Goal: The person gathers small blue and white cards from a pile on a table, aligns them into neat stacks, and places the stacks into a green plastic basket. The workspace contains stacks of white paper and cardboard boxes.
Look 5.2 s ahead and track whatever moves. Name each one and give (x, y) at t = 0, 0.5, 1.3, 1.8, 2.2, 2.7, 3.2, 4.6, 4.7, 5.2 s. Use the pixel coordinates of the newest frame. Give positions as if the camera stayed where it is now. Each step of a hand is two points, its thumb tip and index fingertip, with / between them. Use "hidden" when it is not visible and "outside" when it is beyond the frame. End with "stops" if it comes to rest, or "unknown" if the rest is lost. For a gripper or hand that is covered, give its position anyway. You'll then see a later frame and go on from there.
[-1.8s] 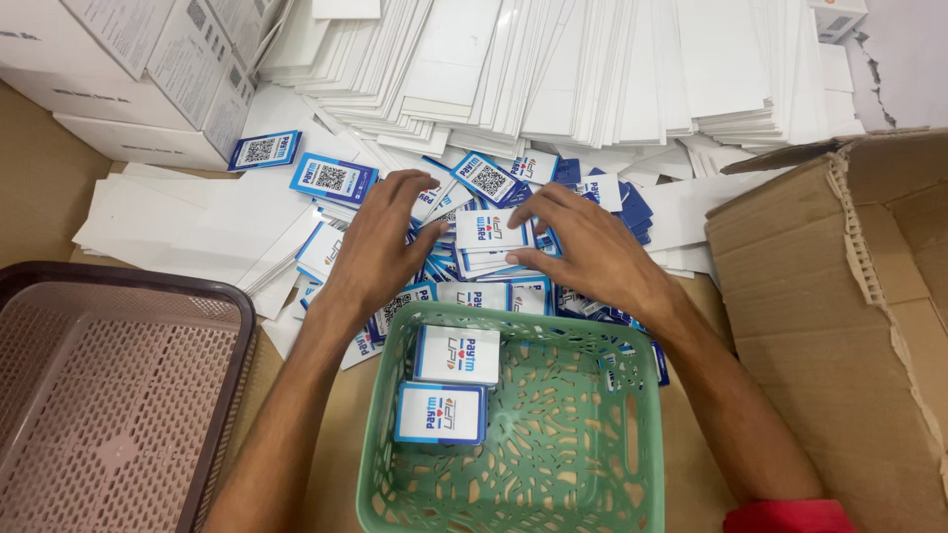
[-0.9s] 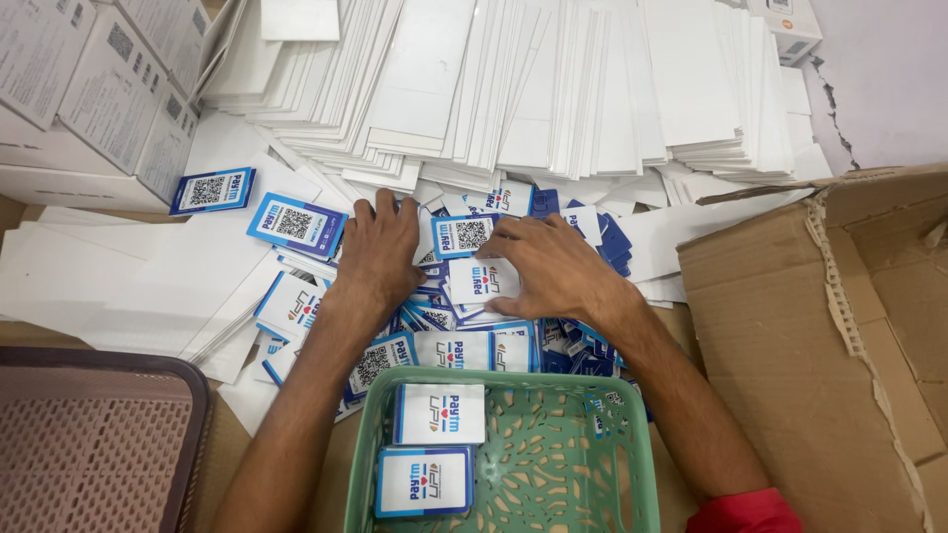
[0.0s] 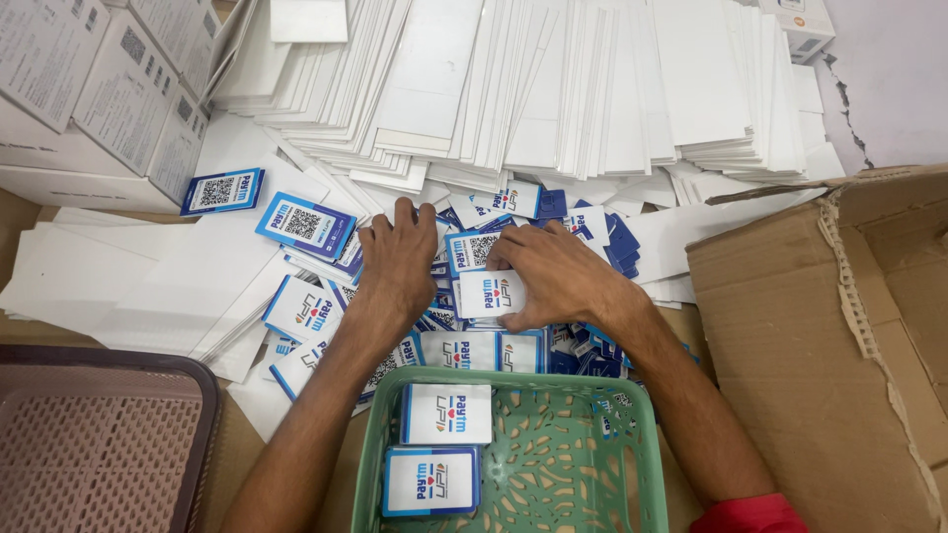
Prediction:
stack of blue and white Paytm cards: (490, 293) (515, 280) (579, 262) (577, 272) (565, 245) (492, 210) (494, 216) (501, 215) stops
left hand: (413, 274)/(425, 218) (422, 288)/(418, 204) (467, 270)/(487, 219) (479, 278)/(488, 211) (484, 260)/(476, 206) (488, 248)/(479, 187) (484, 268)/(492, 193) (501, 265)/(492, 198) (503, 266)/(490, 196) (506, 274)/(492, 197)
right hand: (513, 329)/(501, 267) (534, 319)/(523, 256) (592, 294)/(576, 236) (595, 304)/(563, 243) (563, 284)/(567, 217) (484, 241)/(500, 180) (482, 254)/(499, 193) (487, 263)/(502, 191) (487, 263)/(504, 188) (486, 266)/(509, 179)

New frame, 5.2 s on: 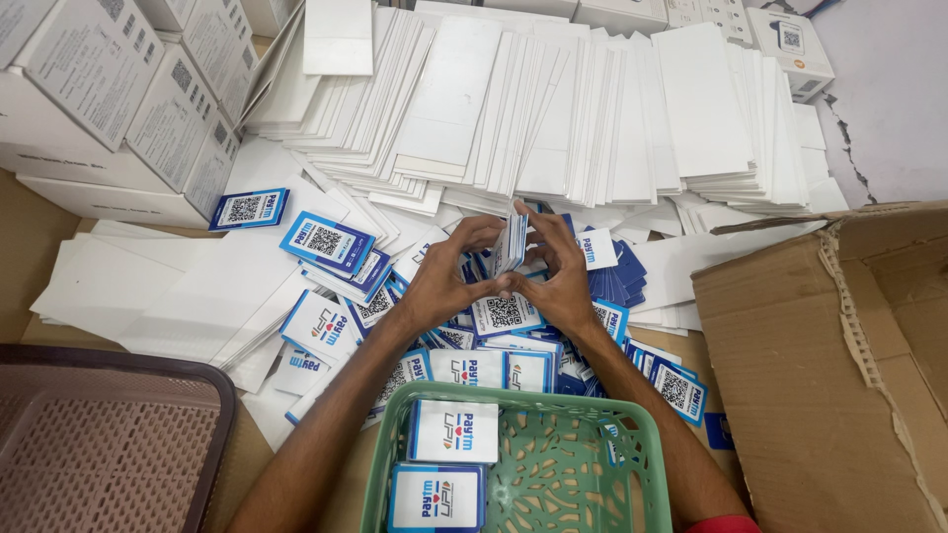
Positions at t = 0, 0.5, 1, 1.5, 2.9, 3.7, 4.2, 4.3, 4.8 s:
stack of blue and white Paytm cards: (511, 244) (507, 248) (498, 235) (444, 253) (459, 276) stops
small bunch of blue QR cards: (505, 312) (505, 312) (505, 312) (506, 309) (522, 285) (529, 289) (531, 281) stops
left hand: (513, 296)/(501, 222) (514, 296)/(497, 222) (512, 283)/(491, 199) (422, 286)/(437, 227) (430, 297)/(448, 255) (450, 311)/(463, 260) (446, 316)/(451, 264) (445, 316)/(445, 269) (443, 315)/(457, 262)
right hand: (494, 288)/(518, 206) (501, 280)/(520, 209) (513, 256)/(518, 196) (508, 340)/(498, 289) (522, 319)/(517, 262) (523, 329)/(521, 270) (539, 319)/(520, 267) (543, 320)/(528, 253) (532, 319)/(532, 247)

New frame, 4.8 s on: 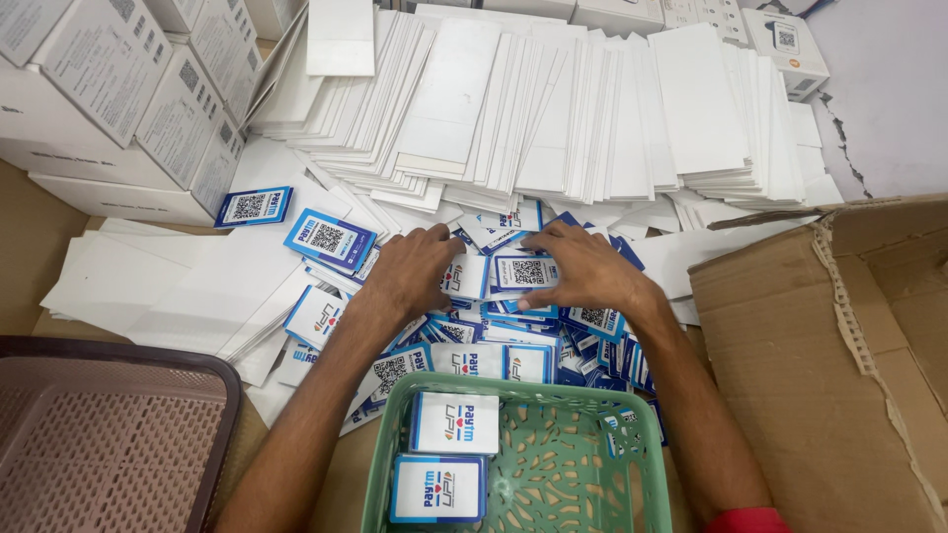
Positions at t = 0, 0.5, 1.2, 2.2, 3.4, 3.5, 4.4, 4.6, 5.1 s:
stack of blue and white Paytm cards: (462, 275) (464, 275) (469, 214) (483, 226) (473, 231) (477, 231) (472, 242) (463, 226) (489, 235)
small bunch of blue QR cards: (526, 272) (521, 277) (514, 213) hidden hidden hidden hidden hidden hidden
left hand: (442, 310)/(455, 258) (448, 312)/(457, 258) (483, 259)/(471, 201) (491, 272)/(482, 198) (488, 251)/(482, 203) (490, 256)/(487, 211) (506, 284)/(499, 229) (504, 260)/(489, 208) (509, 283)/(503, 228)
right hand: (528, 314)/(528, 243) (529, 309)/(527, 261) (515, 257)/(522, 208) (475, 274)/(491, 215) (480, 281)/(490, 210) (483, 282)/(506, 186) (470, 284)/(466, 214) (479, 293)/(470, 201) (467, 263)/(465, 223)

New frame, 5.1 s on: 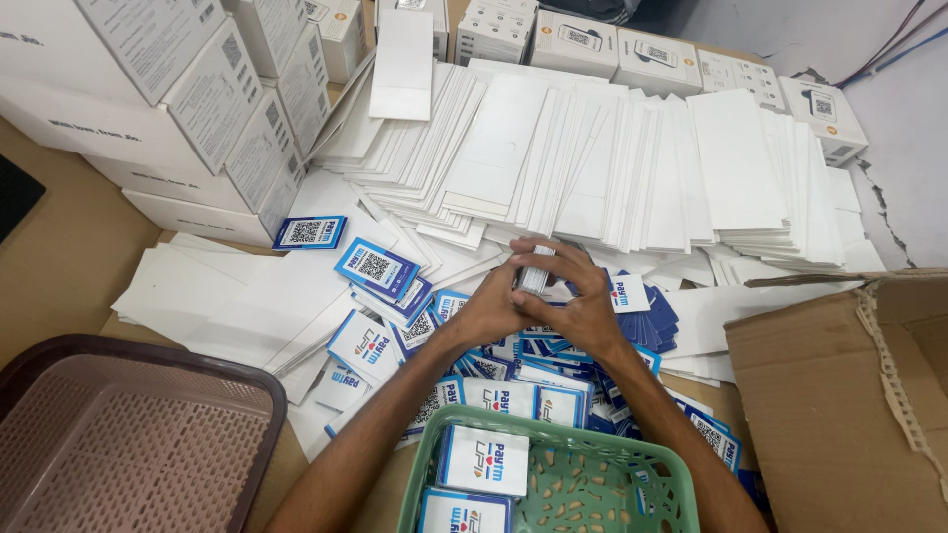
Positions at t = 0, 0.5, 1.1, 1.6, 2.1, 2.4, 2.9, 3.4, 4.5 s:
stack of blue and white Paytm cards: (535, 274) (544, 275) (530, 260) (550, 280) (548, 263) (560, 273) (557, 284) (574, 274) (593, 334)
left hand: (551, 321)/(547, 267) (551, 316)/(544, 267) (546, 305)/(544, 262) (571, 315)/(569, 279) (583, 304)/(570, 262) (572, 317)/(562, 250) (567, 335)/(555, 269) (546, 307)/(555, 253) (569, 367)/(584, 311)
right hand: (514, 299)/(515, 261) (526, 297)/(527, 260) (554, 266)/(550, 219) (542, 330)/(548, 235) (530, 345)/(552, 228) (535, 313)/(532, 239) (535, 302)/(532, 268) (551, 311)/(566, 247) (622, 368)/(571, 280)

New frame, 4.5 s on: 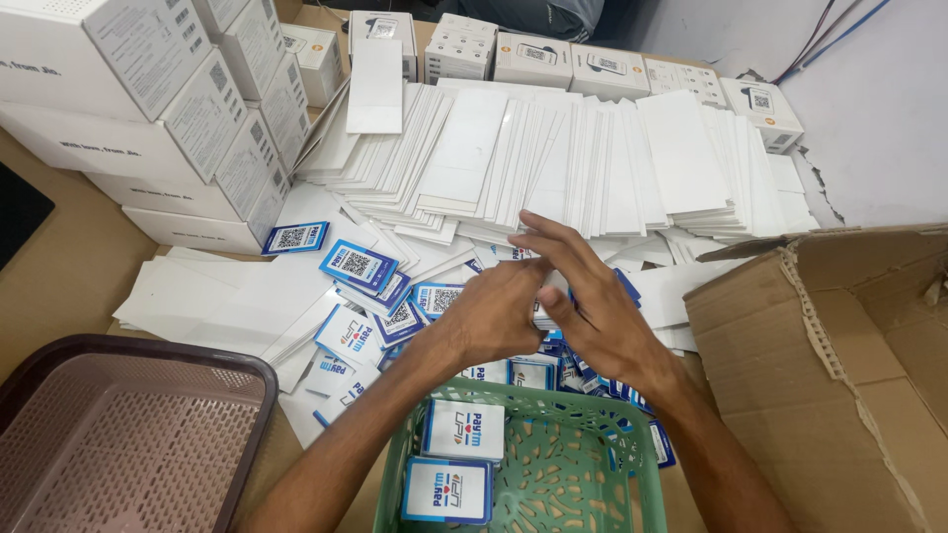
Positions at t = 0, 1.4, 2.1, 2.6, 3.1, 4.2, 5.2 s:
stack of blue and white Paytm cards: (539, 289) (547, 421) (538, 449) (530, 449) (528, 446) (525, 438) (527, 421)
left hand: (526, 328)/(538, 279) (515, 444)/(520, 389) (505, 428)/(520, 354) (504, 427)/(511, 381) (478, 397)/(497, 379) (480, 396)/(495, 379) (454, 327)/(463, 277)
right hand: (547, 294)/(514, 240) (534, 467)/(542, 366) (570, 488)/(577, 442) (559, 496)/(566, 424) (560, 492)/(561, 417) (557, 475)/(559, 401) (537, 340)/(506, 273)

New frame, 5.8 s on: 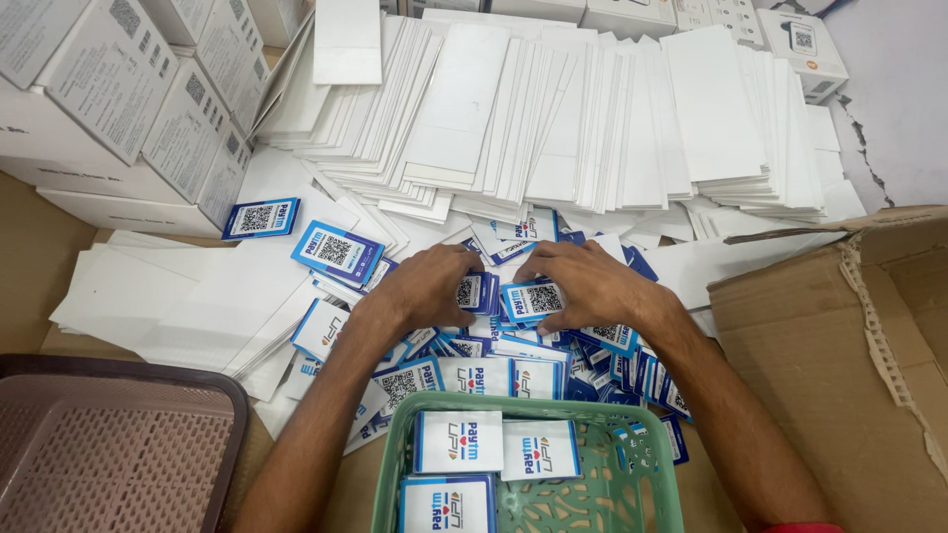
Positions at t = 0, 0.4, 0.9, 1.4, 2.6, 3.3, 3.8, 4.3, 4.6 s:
stack of blue and white QR cards: (535, 301) (543, 315) (547, 285) (501, 229) (508, 236) (498, 228) (488, 245) (490, 252) (492, 256)
small bunch of dark blue QR cards: (472, 292) (482, 300) (481, 267) hidden hidden hidden hidden hidden hidden
left hand: (466, 326)/(474, 276) (474, 331)/(484, 281) (489, 304)/(492, 241) (499, 267)/(498, 201) (508, 286)/(519, 207) (511, 274)/(513, 205) (503, 266)/(500, 221) (504, 279)/(496, 252) (505, 276)/(489, 257)
right hand: (548, 340)/(523, 283) (557, 351)/(530, 291) (560, 324)/(546, 260) (502, 274)/(509, 209) (502, 281)/(509, 233) (495, 278)/(503, 226) (479, 300)/(480, 206) (480, 303)/(482, 223) (467, 293)/(480, 218)

